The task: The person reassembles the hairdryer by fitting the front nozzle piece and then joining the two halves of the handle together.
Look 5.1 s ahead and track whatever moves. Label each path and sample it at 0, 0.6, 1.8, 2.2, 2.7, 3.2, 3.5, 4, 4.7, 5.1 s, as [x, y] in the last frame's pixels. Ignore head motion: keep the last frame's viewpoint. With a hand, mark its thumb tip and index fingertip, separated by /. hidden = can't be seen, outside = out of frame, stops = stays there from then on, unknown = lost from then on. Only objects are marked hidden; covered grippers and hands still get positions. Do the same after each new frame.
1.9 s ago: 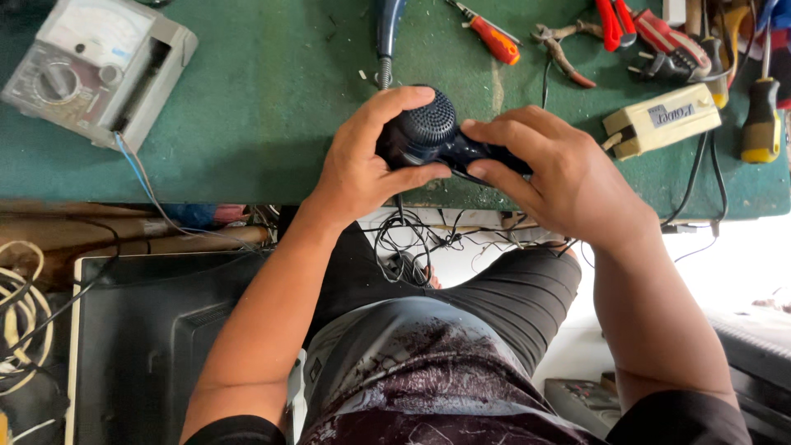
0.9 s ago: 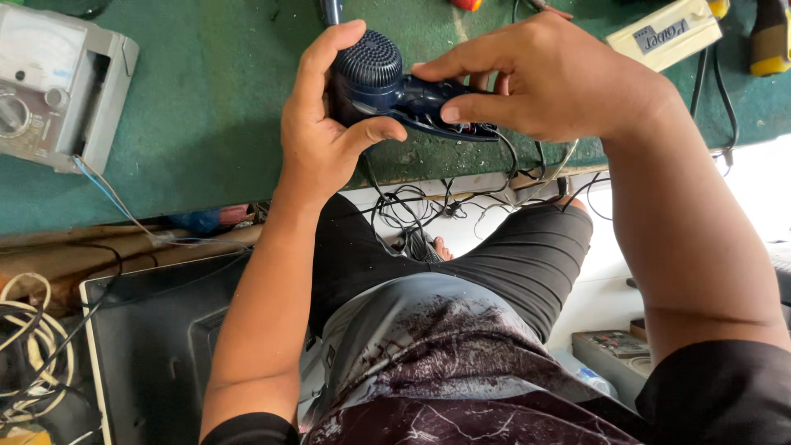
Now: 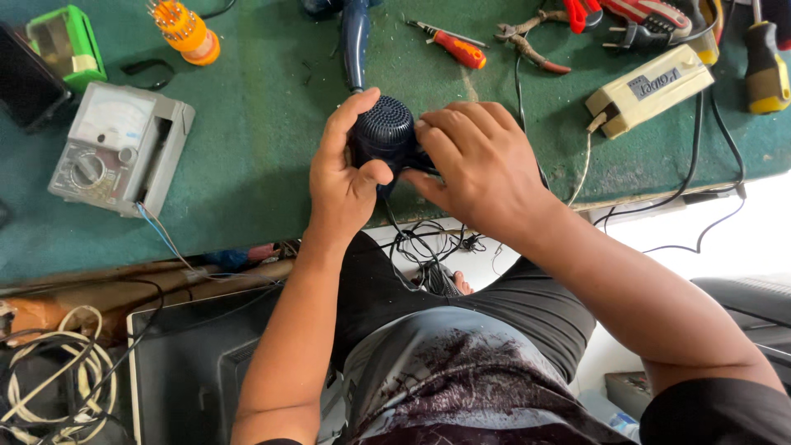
dark blue hairdryer: [391, 141] [396, 144] [412, 160] [413, 165] [413, 164] [416, 164] [433, 164] [436, 170] [424, 149] [426, 149]
left hand: [380, 183]/[370, 104] [390, 180]/[386, 115] [430, 221]/[417, 136] [433, 232]/[421, 158] [433, 227]/[426, 176] [432, 238]/[429, 138] [439, 213]/[415, 113] [407, 143]/[425, 122] [418, 146]/[409, 117] [415, 144]/[407, 109]
right hand: [397, 179]/[422, 139] [400, 186]/[427, 154] [431, 203]/[444, 162] [433, 206]/[442, 159] [435, 202]/[440, 173] [438, 202]/[443, 159] [453, 175]/[441, 184] [447, 163]/[440, 186] [460, 156]/[454, 183] [467, 151]/[465, 174]

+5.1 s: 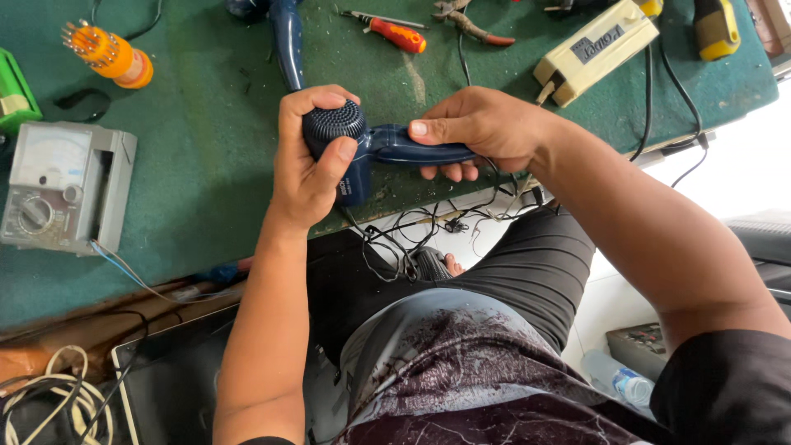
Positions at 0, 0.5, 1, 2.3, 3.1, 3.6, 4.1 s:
dark blue hairdryer: [367, 146] [367, 140] [346, 145] [351, 148] [359, 118] [365, 136] [366, 135]
left hand: [349, 144]/[337, 108] [317, 127]/[339, 99] [296, 137]/[325, 84] [383, 188]/[334, 97] [341, 128]/[307, 61] [360, 176]/[371, 167] [351, 156]/[383, 146]
right hand: [412, 142]/[416, 163] [408, 142]/[402, 162] [357, 190]/[343, 117] [356, 163]/[330, 103] [432, 177]/[431, 137] [423, 210]/[433, 155] [414, 219]/[432, 170]

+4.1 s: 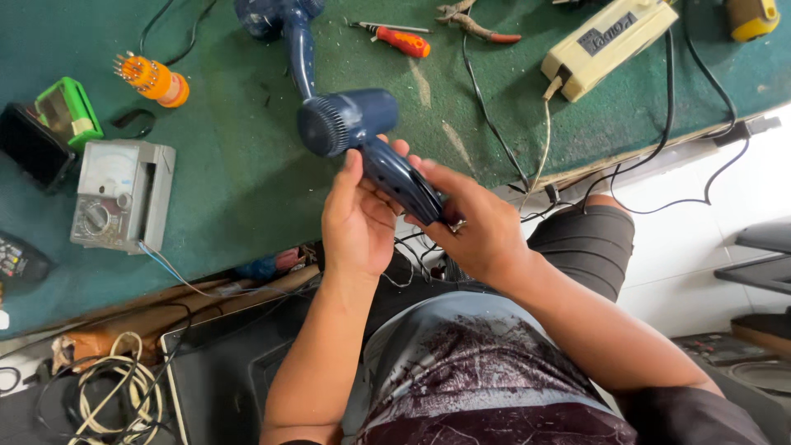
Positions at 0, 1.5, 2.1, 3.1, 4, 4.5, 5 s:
dark blue hairdryer: [365, 138] [214, 116] [197, 109] [248, 102] [251, 101] [266, 93] [253, 108]
black power cord with hanging loop: hidden [528, 262] [734, 45] outside [460, 75] [453, 128] [425, 185]
left hand: [350, 159]/[384, 148] [200, 125]/[235, 98] [190, 118]/[214, 94] [236, 113]/[255, 84] [244, 113]/[269, 85] [250, 103]/[278, 77] [239, 121]/[275, 95]
right hand: [416, 219]/[430, 170] [541, 281]/[531, 259] outside outside [499, 102]/[502, 62] [494, 148]/[489, 125] [447, 234]/[443, 167]

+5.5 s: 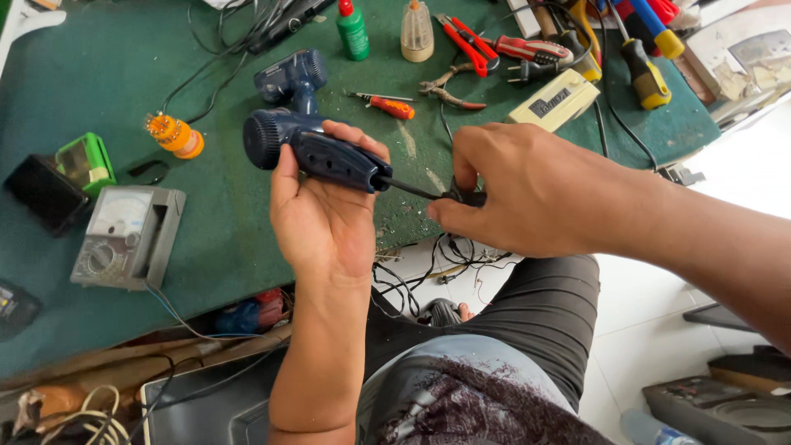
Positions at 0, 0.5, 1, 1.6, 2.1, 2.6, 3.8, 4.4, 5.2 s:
dark blue hairdryer: [304, 146] [297, 145] [288, 158] [290, 144] [304, 160] [297, 152] [326, 157] [311, 155] [318, 157]
black power cord with hanging loop: [460, 197] [441, 183] [441, 180] [456, 228] [452, 245] [458, 193] [467, 206] [462, 200] [460, 189]
left hand: [290, 156]/[316, 135] [284, 159]/[331, 134] [295, 179]/[315, 151] [337, 211]/[325, 146] [389, 183]/[358, 149] [355, 169]/[338, 145] [390, 190]/[370, 161] [393, 188]/[358, 152] [384, 191]/[363, 153]
right hand: [435, 221]/[479, 198] [423, 202]/[469, 218] [422, 203]/[429, 200] [420, 238]/[437, 221] [422, 218]/[444, 234] [458, 210]/[451, 185] [476, 218]/[464, 207] [466, 213]/[467, 195] [456, 207]/[468, 216]

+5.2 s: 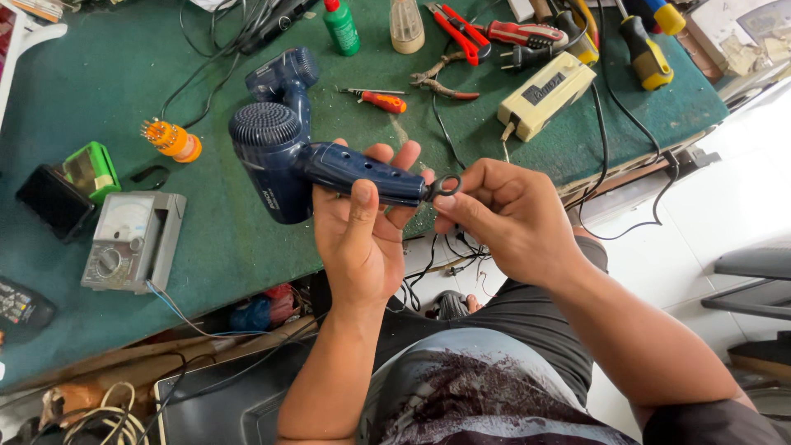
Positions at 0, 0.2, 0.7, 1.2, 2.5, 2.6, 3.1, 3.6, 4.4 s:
dark blue hairdryer: [299, 162] [302, 160] [305, 175] [320, 169] [347, 182] [354, 184] [453, 283] [460, 283] [413, 220]
black power cord with hanging loop: [445, 188] [444, 188] [449, 204] [438, 216] hidden hidden hidden hidden hidden
left hand: [365, 194]/[346, 155] [367, 198]/[346, 155] [376, 207]/[347, 159] [390, 206]/[361, 166] [386, 243]/[386, 182] [392, 241]/[394, 186] [415, 319]/[423, 286] [427, 322]/[422, 286] [416, 281]/[393, 253]
right hand: [441, 206]/[455, 214] [441, 208]/[458, 219] [440, 224]/[464, 229] [432, 232]/[445, 222] [404, 264]/[423, 251] [396, 269]/[411, 260] [484, 347]/[460, 209] [487, 344]/[467, 229] [458, 267]/[455, 204]

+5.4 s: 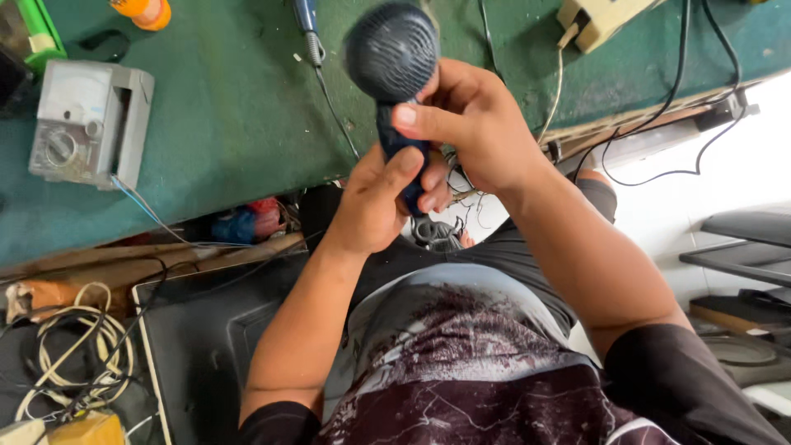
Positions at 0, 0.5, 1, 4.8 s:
dark blue hairdryer: [398, 96] [285, 94] [322, 158] hidden
black power cord with hanging loop: [423, 229] [412, 182] hidden hidden
left hand: [414, 164]/[428, 165] [369, 143]/[371, 118] [415, 177]/[401, 140] unknown
right hand: [396, 125]/[418, 118] [423, 199]/[424, 204] [400, 203]/[404, 169] [720, 157]/[746, 136]

